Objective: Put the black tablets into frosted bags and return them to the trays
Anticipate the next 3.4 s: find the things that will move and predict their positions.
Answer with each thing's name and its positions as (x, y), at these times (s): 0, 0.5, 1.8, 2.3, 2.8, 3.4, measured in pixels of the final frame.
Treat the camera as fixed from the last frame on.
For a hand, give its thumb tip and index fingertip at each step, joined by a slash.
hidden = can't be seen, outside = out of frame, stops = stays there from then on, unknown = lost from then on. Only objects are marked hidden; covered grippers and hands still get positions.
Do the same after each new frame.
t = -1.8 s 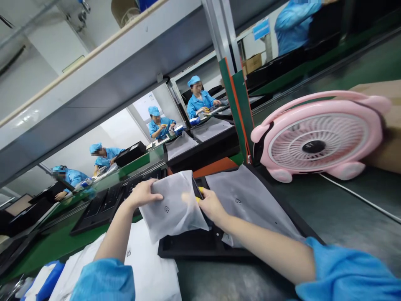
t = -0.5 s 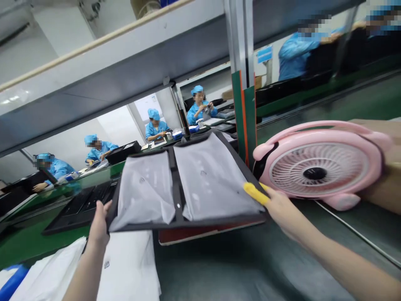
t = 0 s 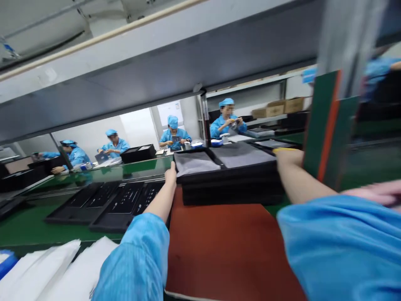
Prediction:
black foam tray: (227, 162) (238, 163) stops
black tablet in frosted bag: (195, 162) (208, 160) stops
black foam tray: (128, 206) (130, 204) outside (253, 299) stops
black tablet: (147, 197) (143, 198) (197, 265) (259, 266) (259, 266) (259, 255)
black tablet: (125, 199) (120, 197) (148, 248) (187, 252) stops
left hand: (176, 156)/(179, 166) (170, 179)/(166, 182) (83, 290)/(91, 288) outside/(113, 286) (124, 269)/(119, 262) (120, 281)/(119, 284)

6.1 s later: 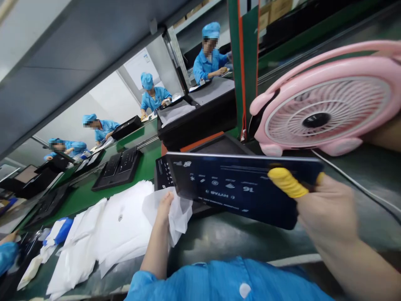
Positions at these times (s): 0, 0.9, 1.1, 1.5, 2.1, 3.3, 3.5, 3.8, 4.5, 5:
black tablet: (241, 188) (197, 192) (183, 184) (178, 164) (217, 164) (232, 170) stops
black tablet: (165, 173) (165, 173) (165, 173) (165, 173) (165, 173) (178, 177) (177, 176) (161, 170) (171, 162) (180, 190)
frosted plastic bag: (169, 213) (168, 185) (178, 184) (179, 166) (218, 166) (233, 173) stops
frosted plastic bag: (125, 222) (125, 222) (125, 222) (125, 222) (125, 222) (125, 222) (124, 220) (126, 219) (146, 218) (141, 206)
left hand: (177, 192)/(174, 198) (208, 170)/(203, 180) (197, 164)/(197, 162) (167, 154)/(164, 153) (196, 155)/(195, 161) (140, 205)/(143, 208) (139, 207)/(140, 208) (134, 207)/(136, 208) (158, 191)/(160, 195) (152, 177)/(151, 182)
right hand: (272, 177)/(270, 173) (201, 173)/(202, 177) (199, 165)/(202, 168) (213, 150)/(213, 151) (183, 128)/(187, 127) (164, 158)/(168, 158) (164, 155)/(168, 155) (151, 155)/(160, 151) (196, 148)/(207, 150) (186, 187)/(191, 187)

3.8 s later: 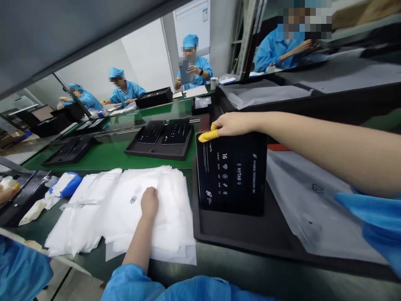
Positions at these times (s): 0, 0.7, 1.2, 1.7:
black tablet: (232, 171) hidden (372, 270) hidden
frosted plastic bag: (149, 209) (211, 248) (311, 300) hidden
left hand: (154, 192)/(156, 194) (203, 192)/(206, 199) (234, 183)/(222, 188) (343, 193)/(305, 196)
right hand: (208, 140)/(217, 138) outside (317, 233)/(301, 225) (359, 215)/(329, 202)

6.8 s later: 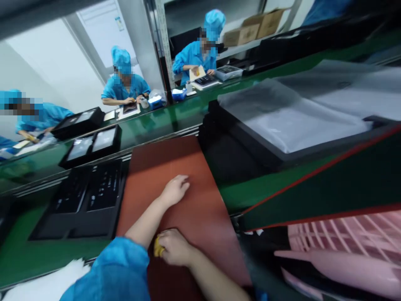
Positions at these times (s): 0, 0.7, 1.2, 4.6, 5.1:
black foam tray: (83, 201) (66, 227) (148, 262) outside outside
black tablet: (104, 186) (85, 201) (158, 225) outside hidden
black tablet: (72, 192) (40, 223) (88, 254) outside outside
left hand: (183, 183)/(183, 176) (105, 225)/(102, 223) outside/(152, 284) outside unknown
right hand: (155, 252)/(153, 250) (151, 248)/(149, 249) (202, 244)/(194, 235) outside outside

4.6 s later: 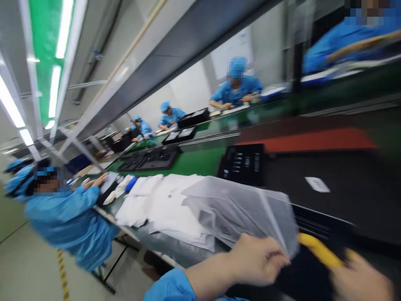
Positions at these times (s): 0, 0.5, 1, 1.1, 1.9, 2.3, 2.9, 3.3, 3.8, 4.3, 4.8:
black foam tray: (307, 188) (307, 188) (307, 188) (307, 188) (307, 188) (297, 189) (304, 190) stops
black tablet: (301, 247) (328, 214) (274, 209) (277, 195) (357, 188) (341, 184) (358, 180) stops
black tablet: (243, 165) (243, 165) (243, 165) (243, 165) (243, 165) (249, 163) (244, 167) (254, 172) (243, 161) (303, 179) (368, 253)
frosted plastic bag: (241, 213) (255, 211) (272, 209) (277, 198) (360, 190) (344, 186) (362, 181) stops
frosted plastic bag: (179, 205) (179, 205) (179, 205) (179, 205) (179, 205) (179, 205) (179, 205) (179, 205) (179, 201) (210, 235) (220, 238)
right hand: (238, 225)/(235, 215) (285, 226)/(291, 224) outside outside (340, 230)/(328, 228) (348, 227)/(340, 221) (270, 175)/(267, 170) (236, 149)/(240, 144) (231, 149)/(235, 143) (381, 171)/(387, 163) outside

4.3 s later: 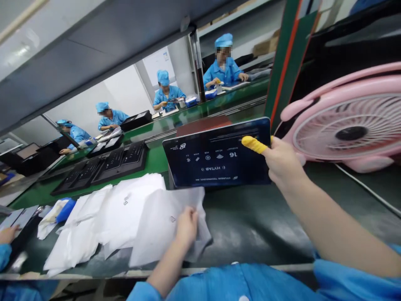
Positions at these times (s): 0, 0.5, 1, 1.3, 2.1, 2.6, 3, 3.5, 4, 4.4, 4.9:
black foam tray: (218, 164) (218, 164) (218, 164) (218, 164) (218, 164) (218, 164) (218, 164) (218, 164) (214, 165) (205, 154) (209, 132)
black tablet: (237, 151) (237, 151) (237, 151) (237, 151) (237, 151) (237, 151) (237, 151) (237, 151) (238, 153) (226, 145) (225, 123)
black tablet: (217, 155) (248, 189) (215, 205) (212, 205) (189, 204) (198, 197) (214, 194) (182, 161) (197, 165) (191, 150) (197, 128)
frosted plastic bag: (238, 151) (238, 151) (238, 151) (238, 151) (238, 151) (238, 151) (238, 151) (238, 151) (239, 153) (227, 146) (227, 123)
frosted plastic bag: (169, 226) (178, 224) (173, 214) (176, 212) (204, 205) (210, 199) (226, 194) (187, 159) (209, 162) (200, 147) (201, 125)
left hand: (189, 210)/(191, 213) (192, 204)/(192, 208) (167, 185)/(166, 189) (184, 197)/(178, 195) (185, 187)/(181, 178) (177, 191)/(174, 189) (193, 191)/(189, 190) (172, 159)/(171, 161) (199, 179)/(197, 176) (195, 166)/(192, 166) (202, 143)/(199, 141)
right hand: (244, 142)/(245, 137) (275, 183)/(275, 179) (239, 206)/(236, 204) (226, 200)/(224, 198) (205, 186)/(207, 187) (223, 177)/(221, 183) (186, 166)/(184, 153) (224, 178)/(221, 183) (222, 198)/(221, 200) (223, 176)/(223, 180) (223, 177)/(224, 183)

